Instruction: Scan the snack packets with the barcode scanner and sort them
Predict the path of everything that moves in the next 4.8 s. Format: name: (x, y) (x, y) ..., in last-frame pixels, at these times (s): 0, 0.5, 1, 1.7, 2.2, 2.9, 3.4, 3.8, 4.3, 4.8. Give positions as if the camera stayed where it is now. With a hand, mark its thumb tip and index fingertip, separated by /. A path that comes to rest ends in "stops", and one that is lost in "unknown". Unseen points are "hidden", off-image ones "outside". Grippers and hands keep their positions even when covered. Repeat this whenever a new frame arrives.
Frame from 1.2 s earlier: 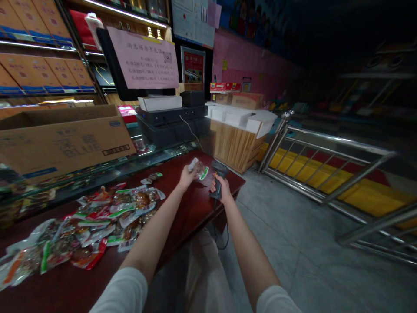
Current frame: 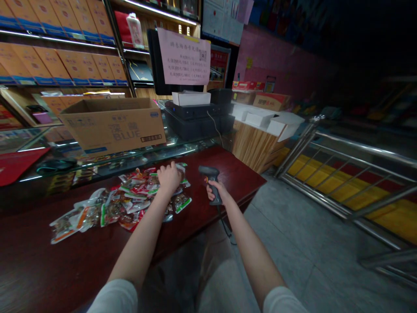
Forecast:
black handheld barcode scanner: (212, 179) (214, 178) (215, 179) (215, 179) (216, 180) (210, 179) (171, 195) (144, 206) (150, 192) (160, 194)
green-edged clear snack packet: (180, 170) (184, 175) hidden hidden hidden hidden hidden (168, 186) (184, 171) (194, 169)
small green-edged snack packet: (182, 165) (182, 165) (178, 166) (162, 172) (161, 174) (161, 177) stops
left hand: (179, 170)/(174, 163) (183, 185)/(180, 178) (196, 175)/(190, 163) (182, 184)/(175, 175) (179, 183)/(172, 176) (188, 180)/(187, 177) (173, 197)/(177, 194) (146, 208)/(154, 206) (154, 192)/(162, 197) (162, 193)/(170, 198)
right hand: (209, 181)/(206, 181) (213, 178)/(210, 182) (214, 178)/(213, 184) (214, 180)/(213, 183) (215, 180)/(213, 183) (212, 182)/(212, 183) (184, 210)/(185, 204) (168, 186)/(174, 180) (188, 171)/(191, 168) (196, 169)/(199, 163)

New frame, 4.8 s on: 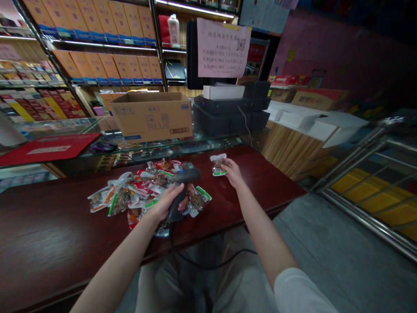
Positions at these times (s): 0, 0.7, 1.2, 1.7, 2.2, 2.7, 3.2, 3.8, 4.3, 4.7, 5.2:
black handheld barcode scanner: (183, 184) (185, 186) (169, 178) (170, 179) (172, 180) (183, 185) (187, 186) (162, 174) (162, 175) (161, 175) (166, 175)
green-edged clear snack packet: (219, 164) (217, 165) (247, 163) stops
green-edged clear snack packet: (199, 199) (199, 199) (199, 199) (199, 198) (211, 178) (218, 168) (215, 167) (229, 164) stops
small green-edged snack packet: (186, 166) (186, 166) (186, 166) (186, 166) (186, 166) (186, 166) (186, 166) (186, 166) (180, 167) (185, 170) (205, 161)
left hand: (186, 184)/(192, 190) (189, 185)/(194, 189) (169, 179)/(179, 180) (172, 177)/(176, 181) (175, 180)/(180, 180) (185, 185)/(190, 189) (189, 185)/(193, 195) (164, 173)/(172, 176) unknown
right hand: (220, 165)/(223, 159) (219, 166)/(223, 159) (244, 164)/(248, 159) (199, 197)/(201, 190) (209, 181)/(213, 174) (222, 165)/(225, 161) (220, 163)/(219, 160) (235, 162)/(234, 155) (184, 168)/(187, 163) (192, 176)/(194, 171) (210, 165)/(213, 159)

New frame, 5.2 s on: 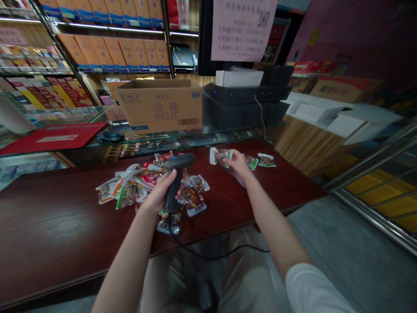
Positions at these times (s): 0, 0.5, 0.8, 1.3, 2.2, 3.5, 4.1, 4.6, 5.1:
black handheld barcode scanner: (177, 170) (190, 177) (187, 175) (160, 168) (166, 171) (173, 171) (192, 184) (177, 173) (181, 168)
small green-edged snack packet: (221, 156) (217, 159) (219, 158) (247, 155) (245, 158) (245, 158) (245, 158) hidden hidden
clear packet with orange-brown snack: (194, 201) (194, 201) (194, 201) (194, 201) (205, 179) (229, 169) (227, 170) (247, 155) (264, 165)
left hand: (179, 170)/(187, 175) (193, 176)/(198, 184) (190, 174)/(197, 180) (165, 164)/(173, 168) (169, 168)/(179, 174) (175, 172)/(184, 177) (191, 185)/(197, 194) (178, 172)/(189, 177) (184, 166)/(191, 172)
right hand: (222, 160)/(225, 154) (216, 163)/(218, 157) (221, 161)/(222, 151) (245, 158)/(243, 154) (207, 170)/(211, 165) (228, 153)/(225, 157) (228, 153)/(226, 154) (254, 150)/(254, 144) (244, 154)/(244, 150)

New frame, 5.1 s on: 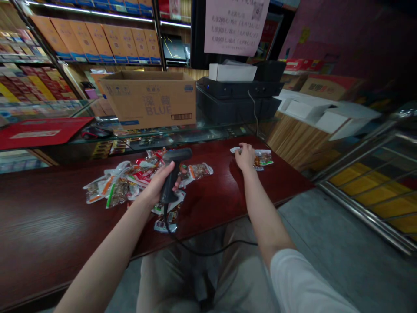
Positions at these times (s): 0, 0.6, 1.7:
black handheld barcode scanner: (174, 164) (178, 158) (185, 160)
orange-edged clear snack packet: (199, 170) (212, 153) (208, 153)
left hand: (177, 162)/(185, 168) (181, 153)/(187, 159) (185, 156)/(196, 166)
right hand: (237, 149)/(238, 145) (209, 160)/(214, 154) (210, 158)/(211, 153)

